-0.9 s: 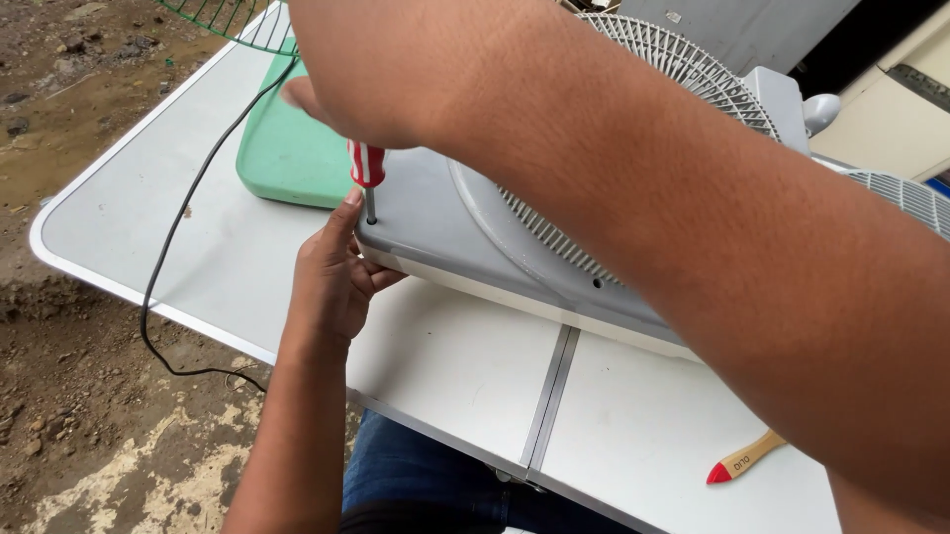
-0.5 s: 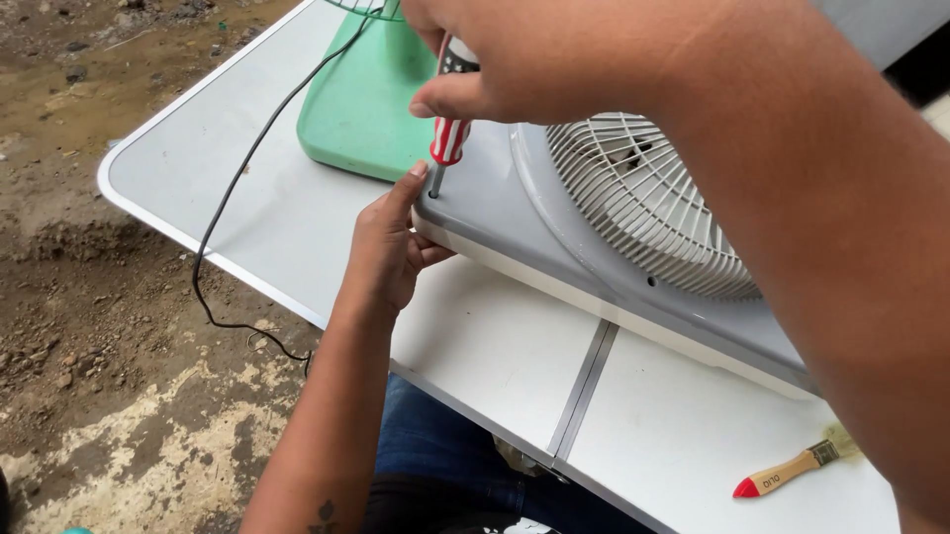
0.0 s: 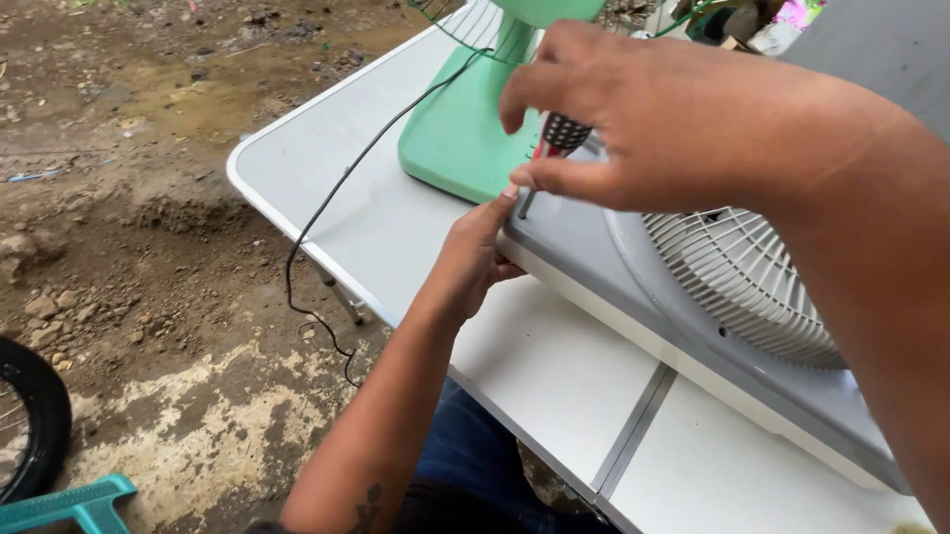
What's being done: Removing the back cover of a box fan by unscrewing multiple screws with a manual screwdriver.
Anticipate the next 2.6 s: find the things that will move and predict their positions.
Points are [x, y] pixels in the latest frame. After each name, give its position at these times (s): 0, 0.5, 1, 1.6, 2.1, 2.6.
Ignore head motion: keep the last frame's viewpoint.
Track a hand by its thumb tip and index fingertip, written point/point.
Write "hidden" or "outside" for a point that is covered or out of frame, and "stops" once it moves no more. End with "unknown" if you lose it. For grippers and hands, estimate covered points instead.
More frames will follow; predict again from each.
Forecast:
screwdriver with stars-and-stripes handle: [549, 150] [556, 137] [553, 141] [562, 153] [567, 138] [577, 136]
left hand: [514, 186]/[533, 205] [561, 193]/[552, 170] [576, 182]/[540, 155] [589, 163]/[577, 152] [583, 177]/[578, 139] [592, 161]/[570, 127]
right hand: [537, 169]/[526, 138] [537, 126]/[526, 63] [530, 106]/[568, 45] [549, 123]/[564, 18] [571, 123]/[574, 46] [564, 88]/[577, 66]

